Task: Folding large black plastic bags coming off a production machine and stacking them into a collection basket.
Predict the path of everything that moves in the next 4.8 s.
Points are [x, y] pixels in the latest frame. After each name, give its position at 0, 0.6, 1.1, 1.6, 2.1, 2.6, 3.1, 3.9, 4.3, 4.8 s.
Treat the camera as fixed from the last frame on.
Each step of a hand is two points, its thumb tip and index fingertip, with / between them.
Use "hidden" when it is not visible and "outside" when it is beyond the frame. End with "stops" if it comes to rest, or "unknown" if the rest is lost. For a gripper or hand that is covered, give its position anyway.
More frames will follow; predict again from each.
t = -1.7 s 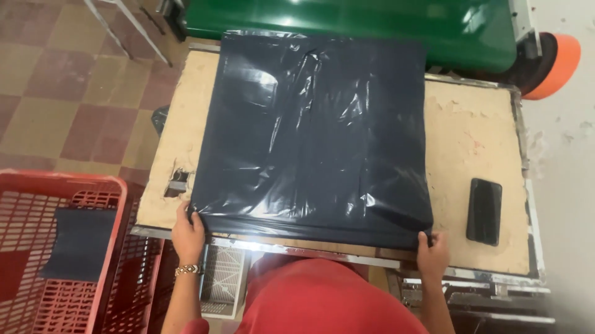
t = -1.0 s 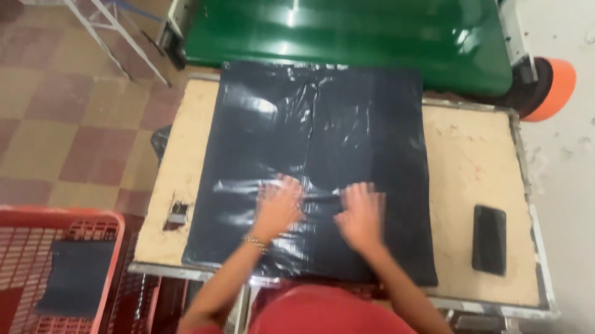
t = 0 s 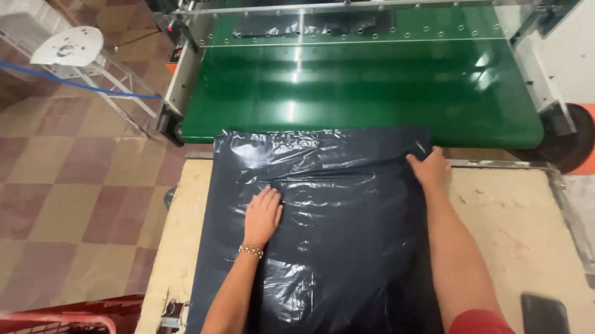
black plastic bag: [318, 237] [326, 275] [333, 289] [325, 288] [324, 282] outside [314, 332] [326, 325] [328, 329] outside
left hand: [283, 206]/[280, 193] [240, 189]/[250, 188] [213, 206]/[203, 200] [252, 211]/[250, 193] [200, 205]/[197, 203] [182, 326]/[178, 327] outside outside [304, 314]/[299, 280] outside
right hand: [410, 156]/[436, 148] [442, 240]/[434, 235] [462, 242]/[441, 237] [397, 219]/[401, 199] [444, 207]/[451, 201] outside outside outside [319, 302]/[333, 273] outside/[307, 313]

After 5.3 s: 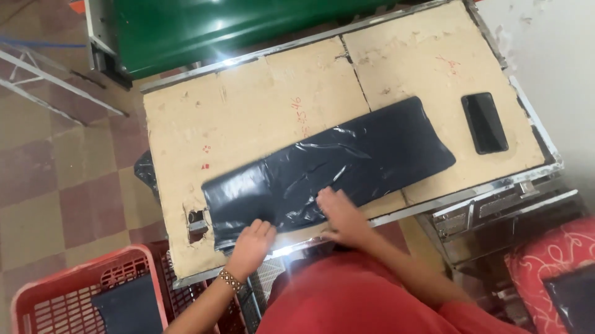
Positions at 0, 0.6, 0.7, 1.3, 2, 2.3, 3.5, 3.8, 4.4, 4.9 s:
black plastic bag: [330, 174] [384, 165] [387, 166] [389, 167] [393, 171] [365, 171] [139, 317] [148, 316] [141, 323] [128, 333]
left hand: [268, 238]/[272, 235] [323, 153]/[333, 178] [327, 165]/[330, 175] [332, 173]/[327, 177] [393, 149]/[385, 141] [356, 260]/[332, 234] outside outside [147, 312]/[115, 318] outside
right hand: [320, 231]/[321, 194] [388, 206]/[384, 206] [396, 200]/[394, 208] [418, 193]/[421, 193] [430, 145]/[440, 131] [383, 153]/[371, 127] [158, 281]/[159, 274] [158, 278]/[162, 273] [176, 327]/[168, 307] outside

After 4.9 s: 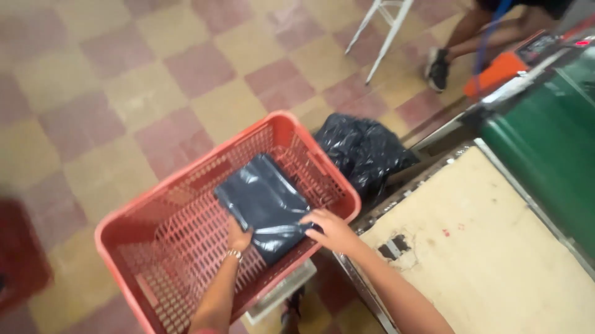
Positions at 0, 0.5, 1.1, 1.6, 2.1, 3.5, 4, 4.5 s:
black plastic bag: [265, 206] [297, 215] stops
left hand: [253, 225]/[232, 210] [343, 249]/[333, 224] outside outside [499, 323]/[497, 315] [559, 258]/[554, 266] [589, 237]/[562, 234] outside
right hand: [307, 231]/[300, 223] [475, 319]/[469, 308] outside outside outside outside outside outside

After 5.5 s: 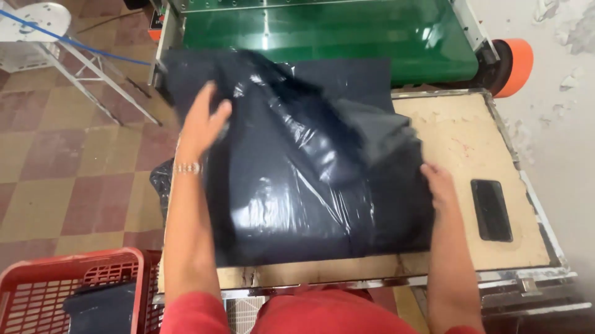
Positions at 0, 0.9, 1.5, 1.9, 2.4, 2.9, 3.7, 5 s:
black plastic bag: [302, 158] [308, 174] [306, 176] [306, 173] [303, 176] [305, 177] [305, 179] [308, 182]
left hand: [226, 107]/[211, 88] [195, 257]/[191, 265] [202, 241]/[197, 245] [203, 264]/[198, 269] [271, 267]/[265, 253] [319, 282]/[319, 252] [301, 283]/[298, 251] [282, 143]/[270, 125]
right hand: [423, 167]/[422, 165] [418, 231]/[423, 239] [409, 178]/[418, 179] [426, 241]/[432, 250] [379, 252]/[384, 241] [424, 259]/[443, 250] [367, 283]/[372, 251] [338, 129]/[342, 107]

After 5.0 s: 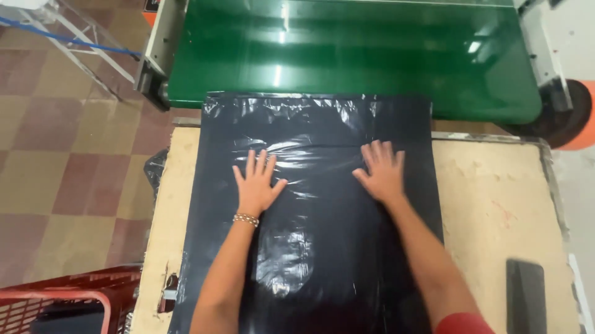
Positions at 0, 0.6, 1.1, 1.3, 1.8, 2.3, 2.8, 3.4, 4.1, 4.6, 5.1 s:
black plastic bag: [311, 213] [311, 199] [316, 226] [317, 247] [321, 252] [314, 252] [324, 252] [318, 253] [317, 252] [319, 249] [312, 250]
left hand: [285, 183]/[275, 158] [313, 181]/[312, 171] [221, 142]/[250, 146] [159, 161]/[183, 165] [206, 176]/[203, 166] [279, 188]/[274, 163] [217, 163]/[216, 159] [196, 285]/[202, 276] [263, 272]/[254, 245] [318, 240]/[310, 211] [243, 291]/[242, 271]
right hand: [355, 171]/[363, 146] [415, 112]/[436, 110] [434, 183]/[437, 177] [427, 213]/[425, 210] [442, 217]/[424, 208] [327, 196]/[334, 166] [412, 168]/[415, 162] [439, 292]/[438, 281] [330, 279]/[339, 250] [341, 229]/[351, 205] [326, 282]/[337, 259]

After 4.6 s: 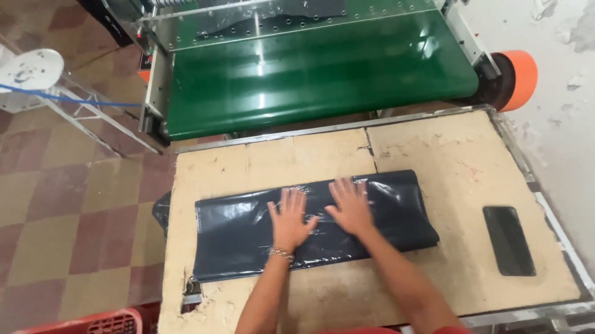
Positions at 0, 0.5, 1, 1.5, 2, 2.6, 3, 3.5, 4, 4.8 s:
black plastic bag: [314, 225] [307, 224] [331, 275] [364, 241] [373, 266] [376, 269] [400, 324] outside outside outside
left hand: [311, 216]/[299, 193] [254, 274]/[250, 255] [309, 285]/[307, 284] [311, 255]/[307, 262] [325, 283]/[320, 290] [351, 239]/[333, 227] outside outside outside outside
right hand: [329, 205]/[334, 183] [324, 249]/[329, 226] [317, 322]/[322, 315] [381, 287]/[379, 276] [408, 287]/[413, 271] [395, 325]/[393, 296] [416, 280]/[419, 263] outside [241, 315]/[238, 310] [299, 273]/[297, 268]

